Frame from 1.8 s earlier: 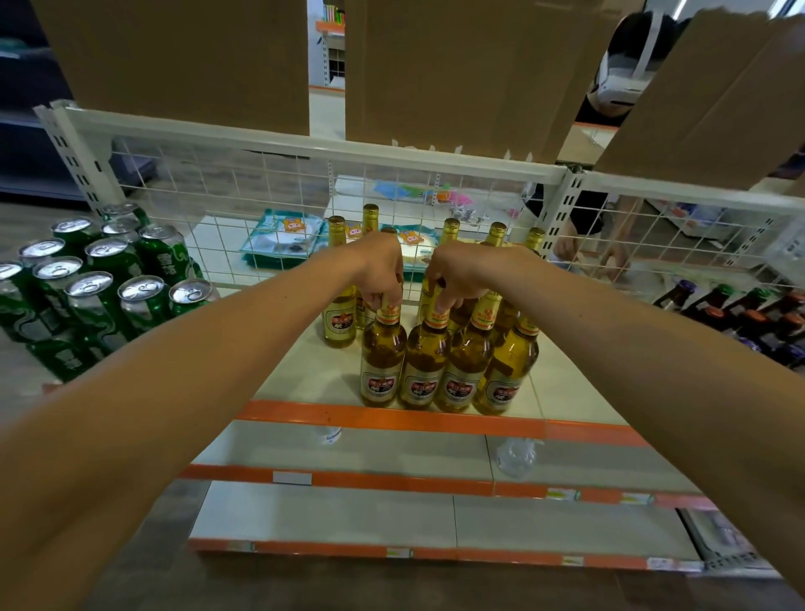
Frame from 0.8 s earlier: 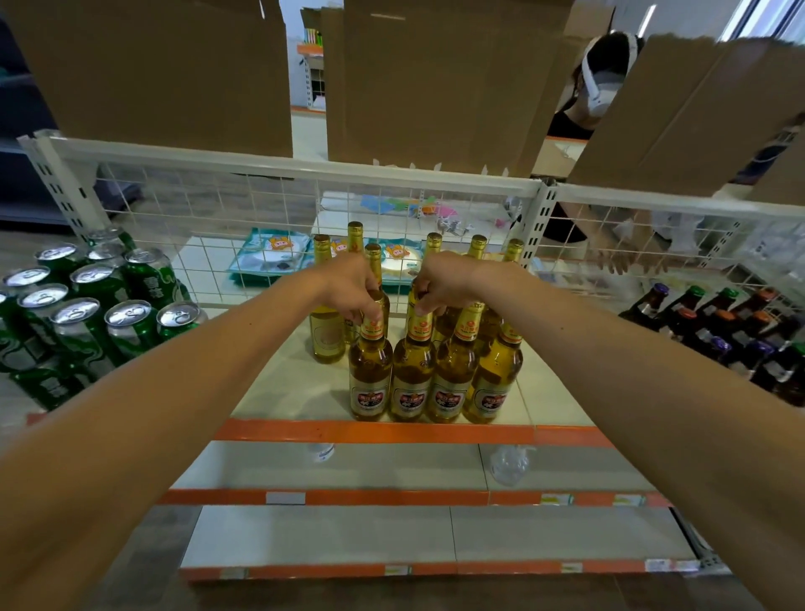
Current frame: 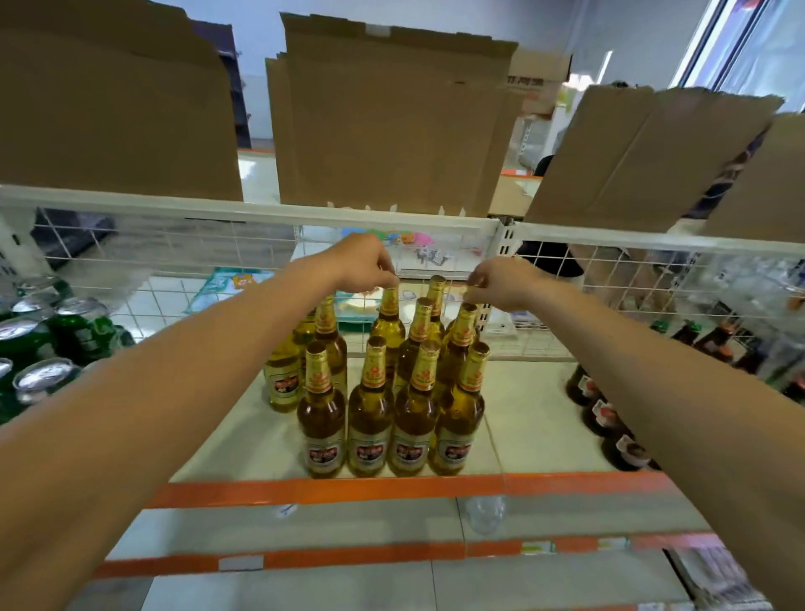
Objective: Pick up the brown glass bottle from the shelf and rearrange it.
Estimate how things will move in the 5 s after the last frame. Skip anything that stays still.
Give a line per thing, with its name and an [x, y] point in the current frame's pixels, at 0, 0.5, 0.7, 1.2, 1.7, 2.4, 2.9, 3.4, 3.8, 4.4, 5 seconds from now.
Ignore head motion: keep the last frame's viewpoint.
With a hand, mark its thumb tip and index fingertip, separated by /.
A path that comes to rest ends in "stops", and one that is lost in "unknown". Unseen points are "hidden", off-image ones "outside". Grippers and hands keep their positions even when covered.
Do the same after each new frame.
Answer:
brown glass beer bottle: [414, 346] [426, 359] [429, 359] [424, 367] [416, 366] stops
brown glass beer bottle: [283, 369] [283, 369] [283, 369] [283, 369] [283, 369] [283, 369] [279, 355] [297, 366] [332, 362] stops
brown glass beer bottle: [330, 350] [330, 350] [330, 350] [330, 350] [330, 350] [330, 350] [320, 349] [351, 356] [370, 359] stops
left hand: [399, 280]/[393, 279] [432, 320]/[422, 309] [431, 326]/[423, 320] [430, 332]/[424, 325] [428, 333]/[421, 327] [291, 264]/[292, 254] [284, 301]/[267, 297] [302, 316]/[286, 316] [331, 324]/[317, 322] [333, 329]/[322, 325] [347, 295]/[333, 298]
right hand: [462, 297]/[470, 286] [462, 323]/[464, 320] [461, 325]/[468, 324] [463, 331]/[472, 332] [464, 331]/[466, 327] [353, 290]/[357, 283] [314, 312]/[325, 306] [349, 324]/[354, 313] [371, 332]/[377, 321] [368, 334]/[376, 322] [361, 300]/[371, 291]

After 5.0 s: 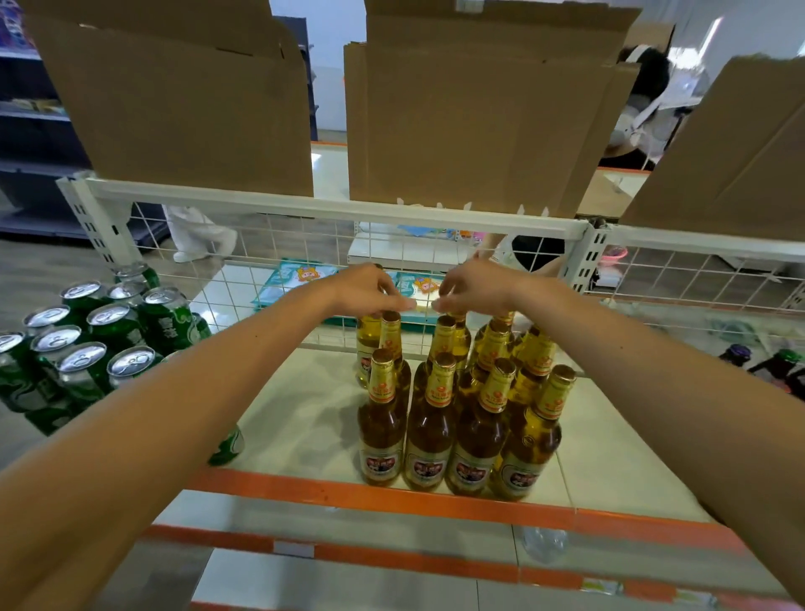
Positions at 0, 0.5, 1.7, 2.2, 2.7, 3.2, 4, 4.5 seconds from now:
brown glass beer bottle: [369, 343] [369, 343] [369, 343] [377, 319] [378, 326] [400, 334] [404, 337] [407, 339]
brown glass beer bottle: [458, 340] [458, 340] [458, 340] [451, 332] [448, 334] [438, 337] [440, 336] [445, 337]
left hand: [416, 302]/[400, 302] [487, 271]/[485, 263] [516, 312]/[509, 293] [388, 277]/[376, 264] [388, 288]/[384, 282] [408, 298]/[403, 288] [422, 298]/[411, 286] [522, 306]/[515, 287]
right hand: [431, 307]/[440, 297] [536, 289]/[540, 272] [540, 315]/[535, 305] [452, 298]/[446, 286] [451, 302]/[451, 290] [440, 310]/[443, 300] [440, 311]/[437, 294] [540, 303]/[541, 290]

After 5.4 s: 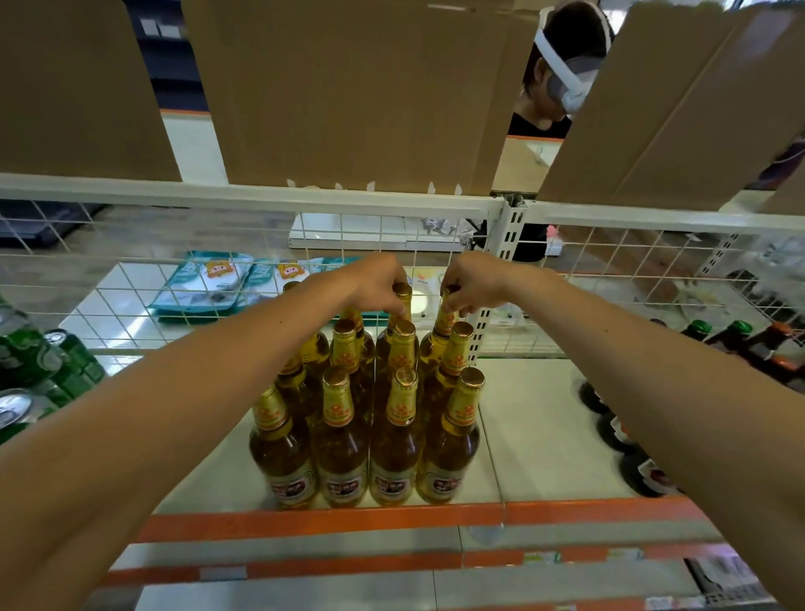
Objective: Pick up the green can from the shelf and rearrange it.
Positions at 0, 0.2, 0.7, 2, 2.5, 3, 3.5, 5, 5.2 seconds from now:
green drink can: [18, 424] [18, 424] [18, 424] [18, 424] [18, 424] [18, 424] [18, 424] [18, 424] [20, 449]
left hand: [406, 312]/[398, 305] [406, 309]/[397, 303] [407, 300]/[407, 285] [370, 271]/[358, 266] [323, 306]/[301, 274] [305, 475]/[264, 381] outside/[124, 453] outside outside
right hand: [444, 307]/[450, 306] [444, 306]/[450, 306] [444, 306]/[450, 303] [419, 289]/[438, 270] [369, 313]/[401, 291] [365, 446]/[408, 369] [271, 574]/[355, 438] outside outside/[16, 402]

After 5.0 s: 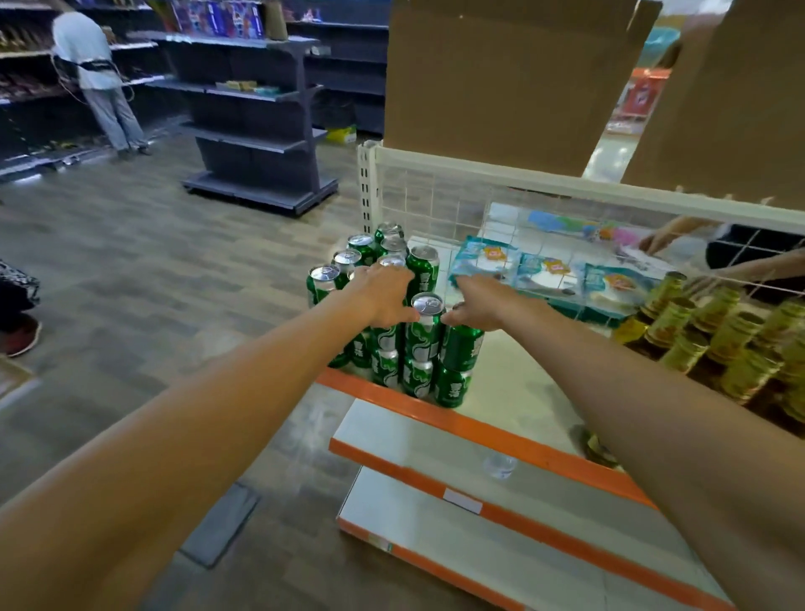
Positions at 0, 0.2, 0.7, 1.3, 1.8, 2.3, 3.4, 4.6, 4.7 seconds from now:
green drink can: [462, 345] [460, 343] [458, 337] [511, 325] [533, 354] stops
green drink can: [424, 329] [424, 329] [424, 329] [424, 329] [424, 329] [424, 329] [479, 302] [487, 335] [490, 334]
green drink can: [386, 330] [386, 330] [386, 330] [386, 330] [386, 330] [386, 330] [386, 330] [387, 312] [389, 312]
left hand: [420, 315]/[409, 274] [428, 324]/[426, 292] [428, 328]/[438, 295] [481, 306]/[485, 273] [498, 313]/[497, 292] [473, 306]/[464, 295] [487, 287]/[488, 260] [385, 319]/[403, 283] [387, 319]/[401, 286]
right hand: [441, 321]/[459, 289] [441, 338]/[457, 312] [450, 338]/[466, 314] [500, 323]/[518, 296] [527, 348]/[540, 329] [522, 333]/[540, 311] [468, 302]/[492, 272] [456, 329]/[480, 310] [448, 332]/[473, 305]

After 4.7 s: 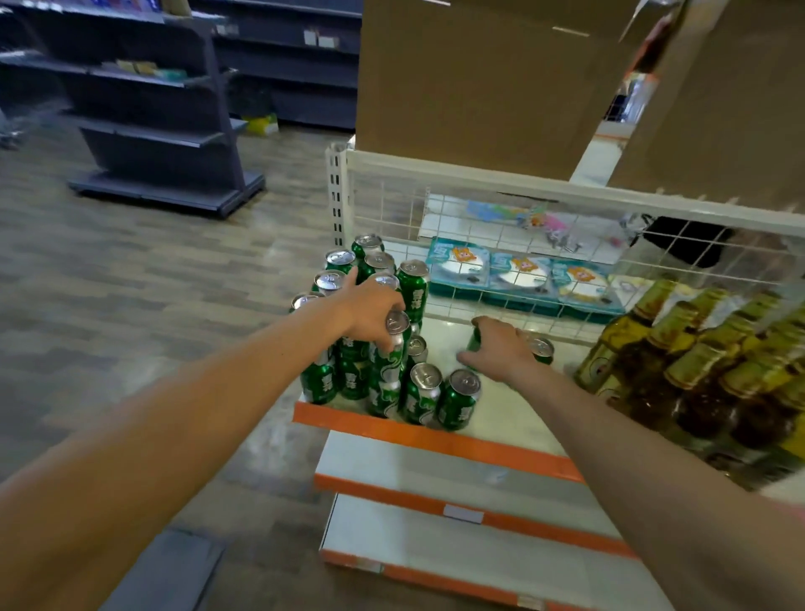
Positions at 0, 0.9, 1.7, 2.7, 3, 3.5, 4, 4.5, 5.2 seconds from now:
green drink can: [392, 341] [507, 372] [500, 383] stops
green drink can: [353, 343] hidden [356, 331] [470, 317] [555, 364] [539, 393] stops
green drink can: [309, 321] [309, 321] [309, 321] [309, 321] [309, 321] [309, 321] [309, 321] [313, 332] [485, 318]
left hand: [396, 351]/[402, 310] [482, 319]/[470, 285] [374, 320]/[362, 290] [503, 297]/[482, 256] [542, 309]/[519, 274] [484, 335]/[472, 311] [375, 283]/[361, 263] [333, 325]/[309, 301] [512, 314]/[484, 284]
right hand: [456, 354]/[474, 320] [494, 375]/[516, 360] [460, 332]/[492, 309] [452, 317]/[482, 297] [538, 366]/[573, 354] [524, 399]/[555, 386] [489, 321]/[534, 299] [379, 341]/[415, 304] [466, 326]/[495, 313]

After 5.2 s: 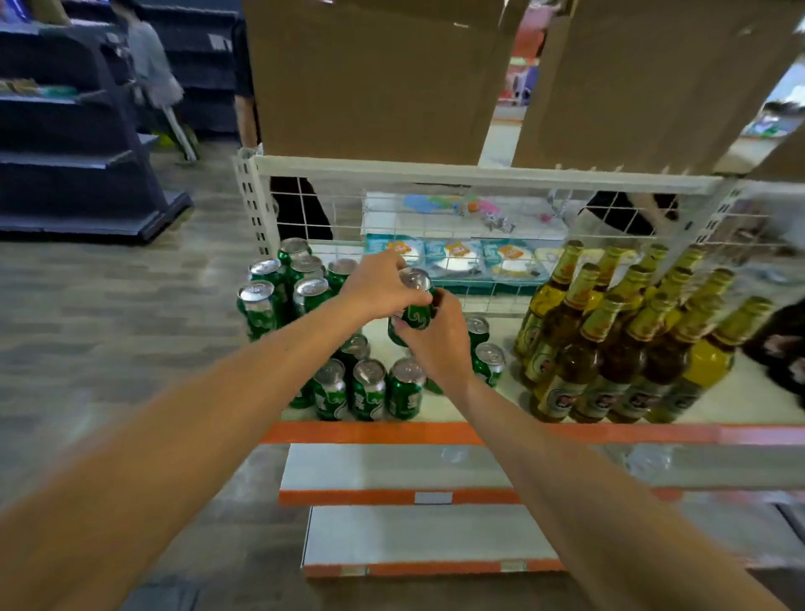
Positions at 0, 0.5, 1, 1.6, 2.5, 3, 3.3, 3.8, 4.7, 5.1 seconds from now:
green drink can: [411, 306] [479, 389] [461, 389] stops
green drink can: [313, 301] [313, 301] [313, 301] [313, 310] [437, 266] [446, 306] [448, 309] [447, 306] stops
green drink can: [343, 276] [343, 276] [343, 276] [343, 276] [343, 276] [343, 276] [343, 276] [350, 282] [393, 304] [399, 308]
left hand: [434, 298]/[406, 273] [445, 330]/[430, 315] [378, 303]/[370, 304] [330, 296]/[317, 274] [436, 226]/[427, 213] [383, 241]/[375, 234] [371, 261]/[362, 247] [368, 274]/[363, 252] [342, 247]/[335, 234] [311, 294]/[329, 262]
right hand: [394, 316]/[421, 300] [466, 400]/[496, 384] [456, 355]/[496, 343] [352, 312]/[377, 292] [421, 273]/[443, 254] [436, 310]/[457, 294] [442, 314]/[462, 295] [403, 297]/[421, 274] [384, 309]/[408, 290] [397, 311]/[416, 286]

